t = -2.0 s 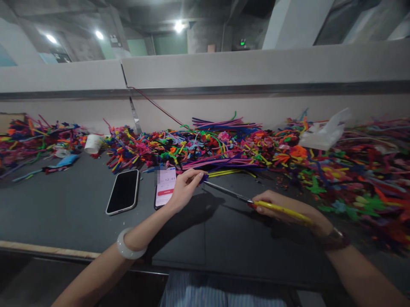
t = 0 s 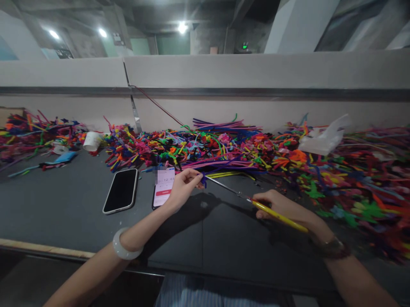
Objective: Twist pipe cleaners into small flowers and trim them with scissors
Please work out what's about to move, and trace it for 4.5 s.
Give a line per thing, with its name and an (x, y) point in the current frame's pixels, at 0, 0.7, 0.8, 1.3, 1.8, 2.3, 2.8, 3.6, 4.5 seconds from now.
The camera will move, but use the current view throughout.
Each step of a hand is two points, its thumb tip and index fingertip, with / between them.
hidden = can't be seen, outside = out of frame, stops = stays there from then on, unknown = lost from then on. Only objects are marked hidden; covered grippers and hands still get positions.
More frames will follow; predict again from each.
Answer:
scissors with red and yellow handles: (252, 202) (250, 191) (248, 191) (249, 192) (250, 190) (253, 186) (257, 182) (259, 186) (263, 187)
small purple pipe cleaner flower: (204, 180) (205, 174) (205, 172) (202, 174) (207, 182) (201, 194) (200, 198) stops
left hand: (204, 175)/(201, 176) (202, 175)/(201, 172) (200, 174)/(200, 173) (198, 171)/(197, 177) (205, 181)/(203, 180) (202, 185)/(200, 191) (187, 181)/(194, 178) (191, 170)/(195, 168) (195, 168)/(201, 162)
right hand: (253, 215)/(259, 213) (247, 204)/(253, 200) (246, 203)/(255, 200) (246, 207)/(254, 198) (251, 197)/(253, 192) (256, 192)/(254, 186) (264, 187)/(256, 182) (260, 195)/(256, 187) (261, 195)/(258, 189)

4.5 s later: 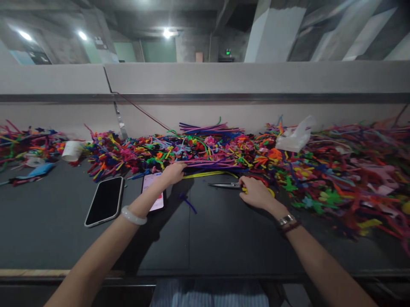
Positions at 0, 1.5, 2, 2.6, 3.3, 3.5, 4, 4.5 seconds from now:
scissors with red and yellow handles: (240, 185) (241, 185) (250, 187) stops
long blue pipe cleaner: hidden (190, 142) (186, 135) (207, 119) (164, 160) (187, 174) (227, 199) (221, 200)
long purple pipe cleaner: hidden (177, 141) (194, 164) (206, 187) hidden hidden hidden hidden
left hand: (182, 172)/(188, 166) (173, 110)/(171, 113) (154, 86)/(154, 87) (174, 97)/(175, 93) (171, 103)/(177, 98) (187, 120)/(192, 117) (199, 185)/(203, 173) (182, 194)/(183, 194)
right hand: (244, 192)/(241, 187) (244, 192)/(242, 187) (237, 185)/(234, 180) (223, 198)/(220, 191) (232, 163)/(231, 162) (220, 165)/(216, 160) (215, 179)/(210, 189) (218, 187)/(210, 184)

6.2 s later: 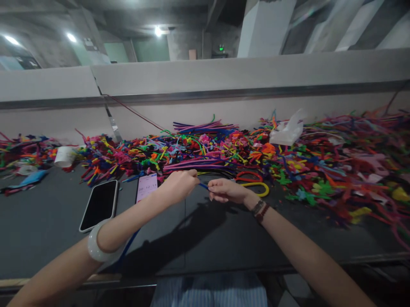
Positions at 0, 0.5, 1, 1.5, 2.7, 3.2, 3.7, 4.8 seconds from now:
long blue pipe cleaner: (200, 184) (202, 180) (191, 222) (200, 235) (202, 241) (208, 241) (202, 241) (192, 241)
right hand: (209, 190)/(209, 192) (210, 187)/(210, 184) (205, 182)/(206, 180) (207, 185)/(201, 186) (207, 187)/(201, 183) (206, 187)/(200, 184) (205, 188)/(202, 187) (203, 187)/(201, 191)

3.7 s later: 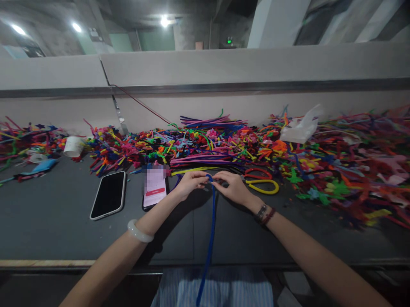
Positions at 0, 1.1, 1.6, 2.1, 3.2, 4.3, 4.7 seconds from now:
long blue pipe cleaner: (211, 235) (201, 234) (232, 234) (213, 236) (210, 234) (224, 143) (230, 149)

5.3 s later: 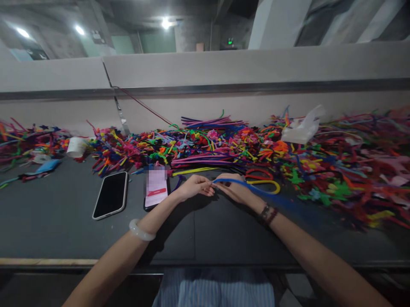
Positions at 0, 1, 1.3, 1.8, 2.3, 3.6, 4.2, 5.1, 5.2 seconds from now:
long blue pipe cleaner: (259, 192) (230, 155) (221, 150) (222, 150) (224, 151) (228, 148) (226, 144) stops
left hand: (215, 183)/(214, 189) (215, 184)/(214, 189) (216, 190)/(214, 194) (217, 192)/(218, 190) (217, 192)/(217, 193) (216, 185)/(217, 188) stops
right hand: (214, 184)/(214, 187) (216, 182)/(219, 188) (217, 191)/(221, 195) (217, 190)/(220, 194) (218, 190)/(222, 194) (218, 184)/(218, 185) stops

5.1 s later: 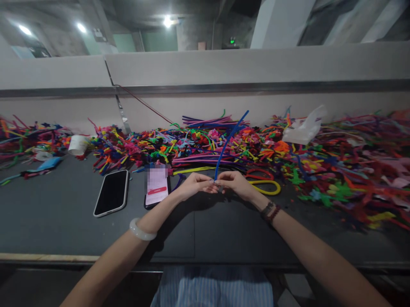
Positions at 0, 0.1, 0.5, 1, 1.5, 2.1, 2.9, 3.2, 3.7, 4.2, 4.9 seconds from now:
long blue pipe cleaner: (227, 142) (226, 143) (221, 146) (231, 149) (245, 161) (249, 169) (245, 156) (251, 176) (267, 198) (257, 207) (237, 220)
right hand: (216, 183)/(216, 184) (216, 183)/(216, 183) (216, 185)/(215, 184) (217, 184)/(217, 183) (217, 181)/(216, 181) (219, 175)/(220, 178) (218, 179)/(217, 180) (222, 180)/(220, 182) (223, 177)/(222, 180) (223, 177)/(222, 178) (221, 174)/(221, 176)

